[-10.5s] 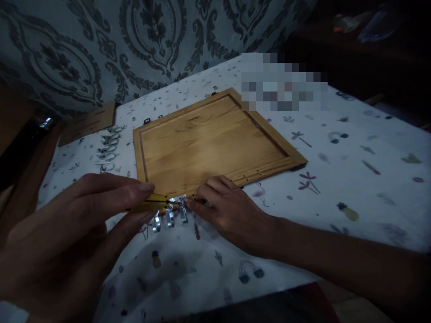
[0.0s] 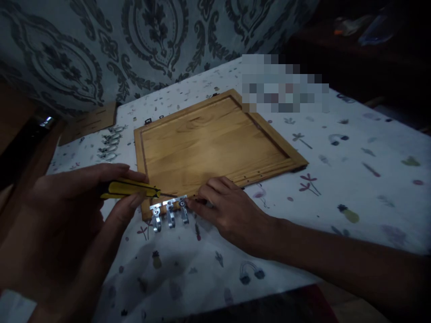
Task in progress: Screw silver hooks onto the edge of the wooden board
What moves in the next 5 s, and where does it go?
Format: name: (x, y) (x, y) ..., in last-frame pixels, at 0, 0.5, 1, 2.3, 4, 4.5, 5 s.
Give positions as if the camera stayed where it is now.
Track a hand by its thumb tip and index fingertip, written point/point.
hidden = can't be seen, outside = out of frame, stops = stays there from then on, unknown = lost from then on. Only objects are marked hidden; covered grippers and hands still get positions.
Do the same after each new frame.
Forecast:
yellow and black screwdriver: hidden hidden (158, 193) (168, 187) hidden hidden (151, 209)

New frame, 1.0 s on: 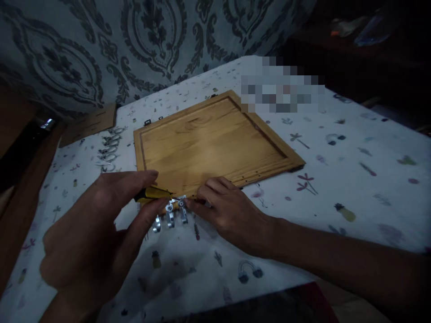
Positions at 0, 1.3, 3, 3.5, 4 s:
yellow and black screwdriver: (157, 193) (166, 187) hidden hidden (150, 209)
left hand: (156, 196)/(152, 178) (167, 192)/(166, 176) unknown

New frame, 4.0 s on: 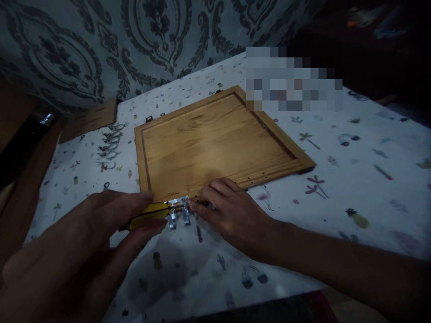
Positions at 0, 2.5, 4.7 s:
yellow and black screwdriver: (152, 213) hidden (144, 201)

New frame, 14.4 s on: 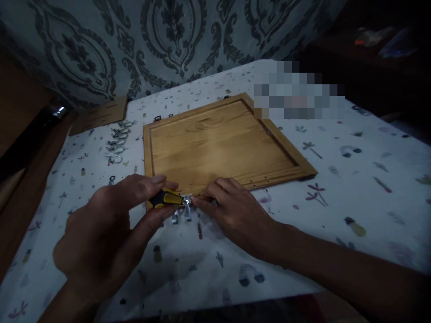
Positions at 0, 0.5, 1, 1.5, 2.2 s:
yellow and black screwdriver: hidden hidden (175, 196) (163, 183) (169, 189)

